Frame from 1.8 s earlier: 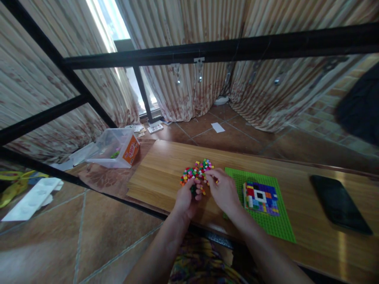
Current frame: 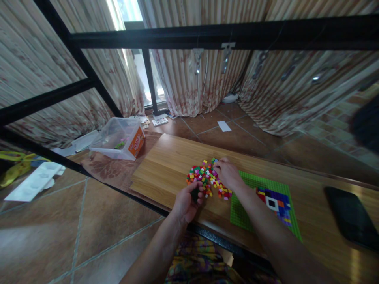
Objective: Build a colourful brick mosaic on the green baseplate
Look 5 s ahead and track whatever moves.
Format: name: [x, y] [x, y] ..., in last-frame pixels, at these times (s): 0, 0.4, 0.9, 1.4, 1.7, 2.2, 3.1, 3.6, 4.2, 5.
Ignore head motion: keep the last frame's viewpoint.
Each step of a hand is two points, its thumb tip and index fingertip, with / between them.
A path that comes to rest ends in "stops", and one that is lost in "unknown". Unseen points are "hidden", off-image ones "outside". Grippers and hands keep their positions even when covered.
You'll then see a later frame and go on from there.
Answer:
handful of dark green bricks: [195, 194] [195, 196] [197, 198] [202, 190] [196, 194] [193, 199] [207, 217] hidden hidden hidden
left hand: [198, 183]/[201, 184] [199, 185]/[202, 186] [201, 187]/[204, 187] [202, 179]/[208, 183] [200, 183]/[202, 186] [197, 188]/[200, 190] [215, 202]/[213, 207] [218, 202]/[214, 209] [216, 192]/[213, 190] [221, 198]/[214, 203]
right hand: [215, 167]/[213, 169] [221, 171]/[216, 168] [218, 167]/[217, 168] [215, 169]/[210, 170] [214, 162]/[210, 157] [216, 171]/[212, 170] [212, 201]/[210, 200] [219, 198]/[215, 197] [232, 172]/[228, 171] [221, 199]/[215, 202]

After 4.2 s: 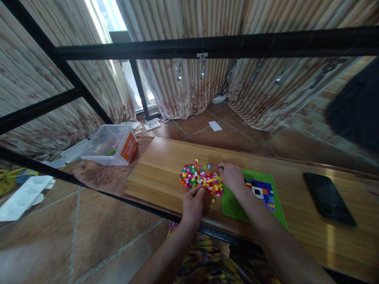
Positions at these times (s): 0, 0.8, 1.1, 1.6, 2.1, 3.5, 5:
handful of dark green bricks: hidden hidden hidden [201, 207] [177, 208] [188, 202] [181, 205]
left hand: [206, 187]/[205, 186] [210, 192]/[205, 198] [207, 185]/[207, 195] [202, 191]/[207, 197] [178, 195]/[181, 197] [188, 184]/[192, 196] [186, 193]/[189, 194]
right hand: [222, 168]/[218, 168] [212, 194]/[207, 197] [217, 193]/[211, 193] [208, 206]/[202, 204] [190, 189]/[190, 191] [192, 197]/[188, 198] [192, 189]/[190, 192]

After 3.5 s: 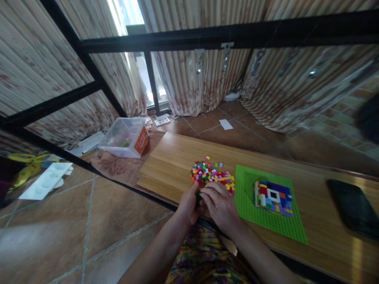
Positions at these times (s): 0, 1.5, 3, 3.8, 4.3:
left hand: [199, 180]/[203, 192] [198, 189]/[200, 191] [202, 184]/[203, 195] [198, 188]/[200, 192] [195, 185]/[199, 189]
right hand: [204, 193]/[200, 194] [203, 186]/[200, 188] [208, 196]/[206, 195] [206, 180]/[204, 176] [206, 182]/[207, 179]

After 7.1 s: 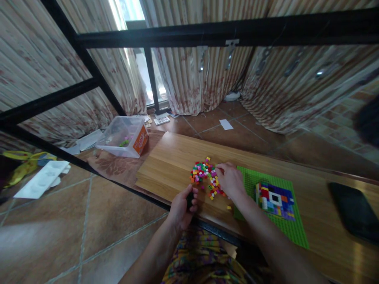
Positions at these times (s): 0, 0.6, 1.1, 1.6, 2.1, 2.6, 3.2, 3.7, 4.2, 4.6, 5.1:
left hand: [192, 186]/[196, 191] [194, 186]/[198, 191] [196, 185]/[200, 190] [197, 186]/[200, 191] [206, 188]/[205, 198] [198, 187]/[199, 192] [192, 185]/[193, 190] [207, 181]/[206, 189] [209, 177]/[206, 185] [207, 176]/[207, 180] [197, 181]/[199, 188]
right hand: [217, 169]/[214, 171] [216, 172]/[212, 173] [218, 172]/[213, 173] [215, 170]/[214, 173] [207, 191]/[205, 196] [208, 185]/[205, 189] [202, 180]/[202, 183] [207, 187]/[206, 190] [210, 183]/[207, 184] [214, 183]/[212, 185] [201, 189]/[195, 190]

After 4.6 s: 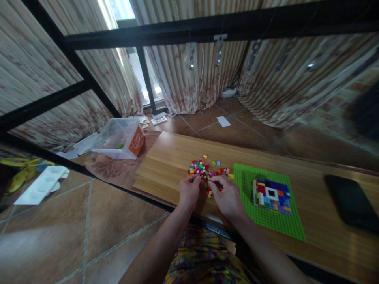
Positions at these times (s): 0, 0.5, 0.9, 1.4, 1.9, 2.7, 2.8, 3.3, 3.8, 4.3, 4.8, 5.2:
handful of dark green bricks: hidden [190, 195] [180, 197] [182, 197] [186, 194] [194, 191] [192, 189] [182, 191] [183, 192] [186, 192] [187, 193] [190, 192]
left hand: [203, 175]/[204, 179] [194, 180]/[196, 187] [182, 184]/[186, 189] [186, 184]/[188, 188] [202, 184]/[198, 193] [197, 173]/[199, 182] [196, 174]/[199, 182] [185, 179]/[189, 182] [187, 180]/[190, 183] [190, 180]/[193, 184] [190, 181]/[193, 184] [190, 178]/[197, 184]
right hand: [211, 182]/[209, 183] [198, 188]/[192, 189] [195, 175]/[193, 176] [196, 177]/[195, 179] [201, 187]/[199, 190] [198, 186]/[195, 185] [200, 178]/[197, 179] [204, 166]/[201, 167] [207, 168]/[206, 171] [211, 168]/[208, 169] [205, 167]/[206, 171] [201, 170]/[201, 172]

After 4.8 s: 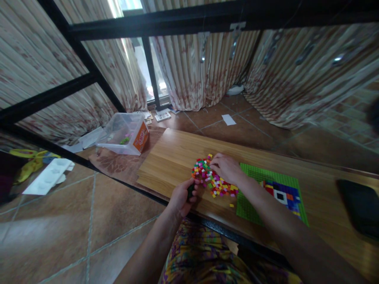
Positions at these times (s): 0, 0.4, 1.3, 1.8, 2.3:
left hand: [194, 179]/[198, 183] [195, 177]/[202, 183] [200, 175]/[200, 184] [210, 173]/[207, 180] [209, 172]/[205, 181]
right hand: [210, 166]/[210, 169] [206, 169]/[206, 171] [212, 170]/[211, 172] [210, 178]/[208, 180] [210, 174]/[206, 173]

